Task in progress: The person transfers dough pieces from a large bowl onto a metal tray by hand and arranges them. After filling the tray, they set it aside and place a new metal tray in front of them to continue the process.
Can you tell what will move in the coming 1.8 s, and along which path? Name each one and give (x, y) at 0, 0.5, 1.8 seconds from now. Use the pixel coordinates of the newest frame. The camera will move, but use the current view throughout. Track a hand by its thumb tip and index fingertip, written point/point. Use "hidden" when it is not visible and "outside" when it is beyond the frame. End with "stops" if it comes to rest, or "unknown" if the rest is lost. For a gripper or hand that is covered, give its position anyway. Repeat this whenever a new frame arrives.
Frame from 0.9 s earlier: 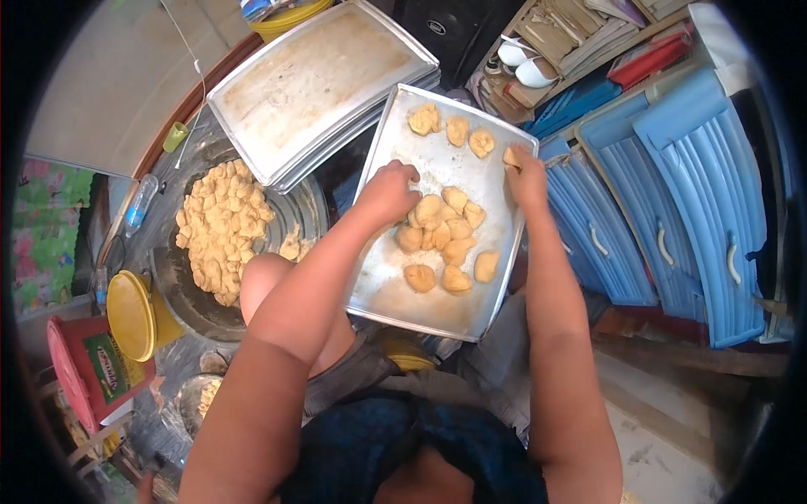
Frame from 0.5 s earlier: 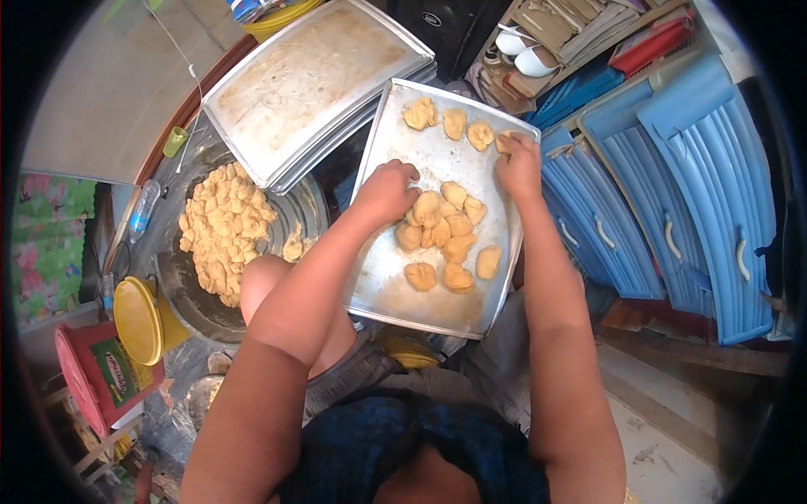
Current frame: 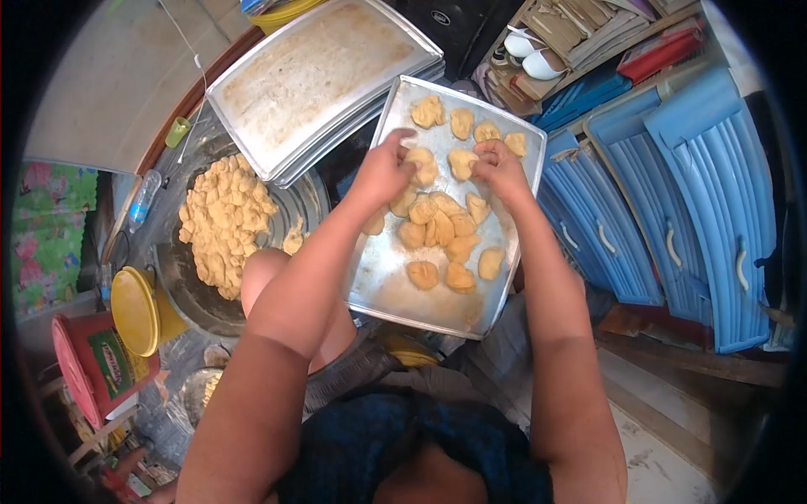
large round dough piece: (421, 165) (420, 147) (420, 147)
dough piece: (477, 207) (474, 210) (480, 174)
dough piece: (463, 224) (463, 224) (509, 178)
left hand: (415, 168)/(414, 142) (420, 171)/(419, 155) (429, 210)/(424, 205)
right hand: (473, 163)/(472, 156) (454, 182)/(457, 167) (505, 184)/(517, 175)

